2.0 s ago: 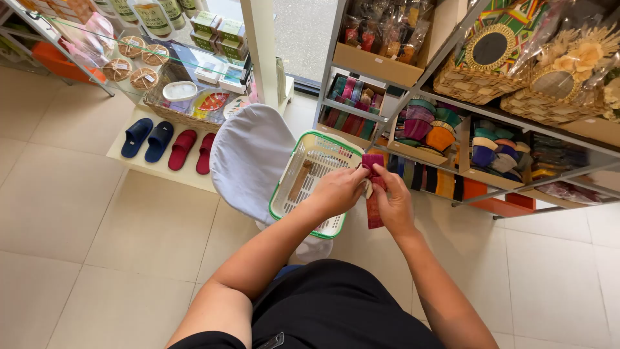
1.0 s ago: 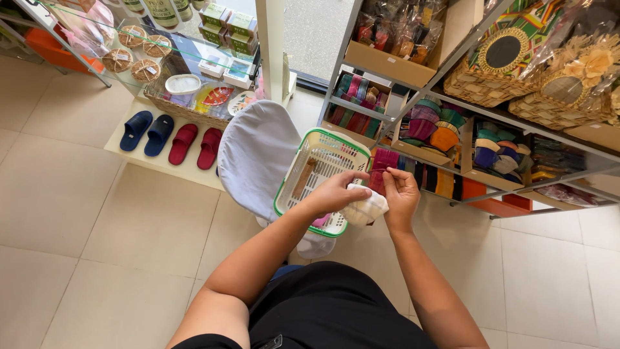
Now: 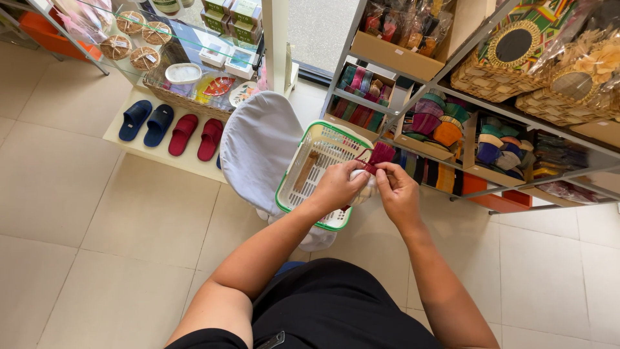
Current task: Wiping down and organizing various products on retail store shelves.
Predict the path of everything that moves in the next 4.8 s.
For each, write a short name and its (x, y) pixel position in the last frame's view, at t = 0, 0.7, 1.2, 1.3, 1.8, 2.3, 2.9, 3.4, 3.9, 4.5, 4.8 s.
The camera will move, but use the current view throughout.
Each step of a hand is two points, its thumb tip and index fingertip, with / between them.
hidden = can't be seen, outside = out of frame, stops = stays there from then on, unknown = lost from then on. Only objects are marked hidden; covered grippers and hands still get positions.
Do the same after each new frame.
white wiping cloth: (363, 187) (354, 169) (342, 157) (343, 155) (350, 153) (385, 144) (401, 146) (396, 139) (391, 130) (353, 121) (341, 120)
magenta and orange woven pouch: (373, 169) (367, 153) (355, 140) (358, 136) (365, 128) (376, 148) (402, 122) (403, 122) (400, 134) (361, 130) (347, 132)
left hand: (366, 174)/(365, 169) (358, 162)/(357, 157) (349, 151)/(349, 147) (350, 151)/(351, 147) (357, 142)/(356, 136) (383, 131)/(384, 129) (397, 142)/(402, 130) (397, 126)/(398, 113) (394, 119)/(393, 115) (362, 110)/(359, 105) (347, 110)/(348, 105)
right hand: (378, 172)/(376, 168) (375, 154)/(376, 154) (358, 152)/(356, 147) (356, 148)/(357, 146) (363, 135)/(364, 135) (389, 143)/(385, 135) (403, 123)/(397, 128) (403, 129)/(402, 124) (398, 128)/(402, 122) (364, 124)/(368, 110) (353, 121)/(358, 110)

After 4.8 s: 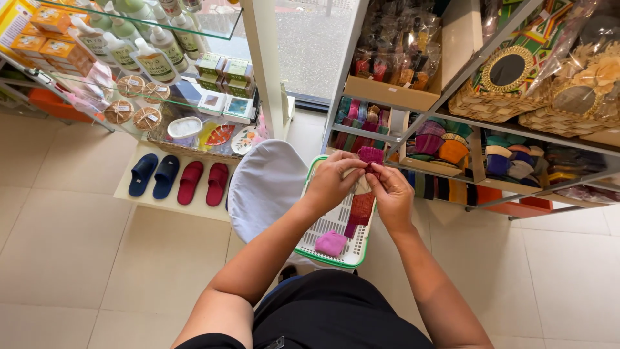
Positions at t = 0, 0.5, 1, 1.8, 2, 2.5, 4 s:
white wiping cloth: (357, 180) (359, 181) (360, 178) (354, 172) (361, 181) (379, 195) (430, 148)
magenta and orange woven pouch: (364, 189) (368, 185) (368, 183) (368, 181) (371, 189) (388, 198) (419, 178)
left hand: (362, 171)/(363, 165) (362, 166)/(358, 155) (364, 167)/(357, 157) (364, 164)/(353, 150) (369, 171)/(359, 159) (385, 181)/(375, 175) (423, 159)/(426, 143)
right hand: (369, 176)/(371, 165) (373, 165)/(375, 157) (370, 157)/(371, 156) (368, 175)/(369, 160) (375, 182)/(375, 171) (390, 193)/(391, 187) (423, 171)/(421, 165)

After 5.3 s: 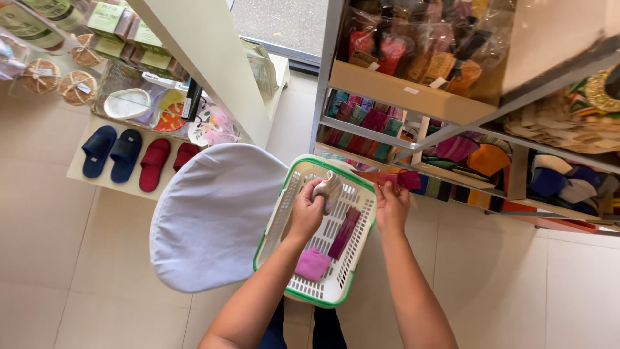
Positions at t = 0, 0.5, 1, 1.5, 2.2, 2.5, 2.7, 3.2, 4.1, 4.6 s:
white wiping cloth: (327, 190) (328, 174) (328, 177) (326, 191) (317, 242) (306, 241) (304, 238) (293, 253) (387, 307) (421, 317)
magenta and orange woven pouch: (387, 178) (369, 148) (356, 147) hidden hidden hidden hidden hidden hidden hidden
purple woven pouch: (344, 233) (344, 233) (344, 233) (344, 233) (353, 225) (349, 230) (348, 219) (326, 225) (382, 301) outside
left hand: (322, 196)/(328, 181) (324, 178)/(329, 167) (322, 180)/(327, 169) (322, 194)/(326, 183) (314, 245)/(318, 234) (304, 247)/(306, 234) (300, 245)/(304, 230) (284, 275)/(300, 260) (351, 312)/(386, 303) (383, 316)/(414, 304)
right hand: (388, 183)/(394, 181) (372, 153)/(378, 154) (360, 139)/(361, 137) (370, 165)/(369, 162) (343, 231)/(358, 216) (347, 231)/(354, 226) (344, 223)/(346, 218) (303, 251)/(310, 234) (388, 309)/(391, 280) (464, 346)/(420, 324)

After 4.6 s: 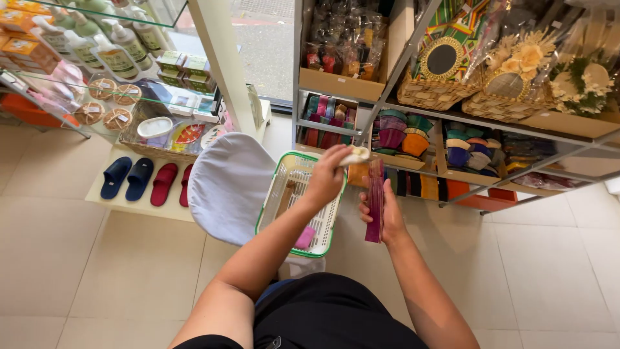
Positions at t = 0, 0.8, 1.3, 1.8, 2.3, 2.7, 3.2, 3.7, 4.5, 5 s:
white wiping cloth: (356, 156) (344, 200) (314, 191) (293, 180) (310, 182) (321, 170) (319, 146) (318, 148) (304, 160) (292, 174)
purple woven pouch: (375, 201) (330, 184) (304, 161) (278, 170) (317, 174) (337, 150) (335, 129) (332, 124) hidden hidden
tan woven pouch: (285, 199) (285, 199) (285, 199) (285, 199) (285, 199) (285, 199) (285, 199) (295, 200) (311, 202) (311, 201)
left hand: (339, 165)/(350, 148) (332, 206)/(346, 200) (302, 200)/(315, 194) (285, 186)/(292, 170) (304, 188)/(307, 176) (318, 175)/(317, 165) (316, 149)/(314, 142) (315, 151)/(314, 145) (301, 164)/(300, 157) (289, 178)/(288, 170)
right hand: (389, 181)/(365, 180) (363, 173)/(345, 176) (344, 168)/(337, 165) (322, 185)/(317, 185) (331, 195)/(330, 194) (343, 175)/(342, 177) (346, 145)/(346, 144) (339, 136)/(339, 136) (306, 193)/(316, 189) (309, 202)/(314, 201)

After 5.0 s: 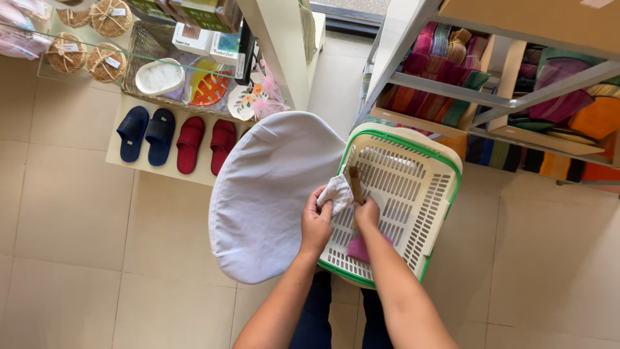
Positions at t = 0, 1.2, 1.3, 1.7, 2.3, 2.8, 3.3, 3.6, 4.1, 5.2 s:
white wiping cloth: (336, 194) (394, 243) (412, 252) (473, 255) (502, 285) (509, 296) (504, 301) (514, 318) (509, 307) (478, 293)
tan woven pouch: (356, 192) (410, 227) (422, 228) (451, 228) (486, 249) (479, 266) (471, 282) (470, 281) (474, 291) (473, 252)
left hand: (331, 201)/(330, 187) (375, 252)/(391, 219) (386, 251)/(409, 207) (463, 263)/(481, 252) (551, 306)/(529, 278) (542, 321)/(516, 299) (530, 333)/(508, 305) outside/(512, 329) (531, 338)/(511, 312) (523, 307)/(502, 281)
right hand: (354, 203)/(361, 201) (424, 265)/(451, 228) (436, 268)/(467, 230) (485, 283)/(509, 240) outside/(597, 270) outside outside/(597, 326) (574, 333)/(567, 318) outside (573, 313)/(583, 271)

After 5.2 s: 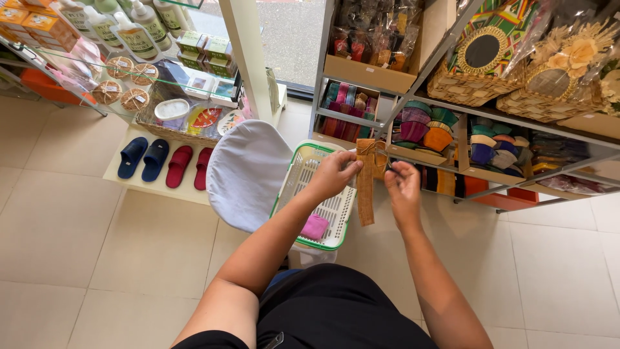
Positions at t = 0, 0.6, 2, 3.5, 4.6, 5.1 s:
white wiping cloth: (347, 166) (354, 163) (331, 173) (358, 176) (362, 150) (359, 157)
tan woven pouch: (365, 181) (366, 187) (370, 197) (382, 161) (377, 123) (374, 128)
left hand: (362, 164)/(358, 162) (365, 168)/(359, 161) (325, 175)/(331, 164) (355, 179)/(357, 171) (358, 152)/(358, 146) (357, 160)/(357, 154)
right hand: (390, 174)/(398, 163) (371, 182)/(371, 174) (378, 178)/(371, 173) (387, 160)/(386, 160) (382, 121)/(383, 119) (380, 133)/(382, 131)

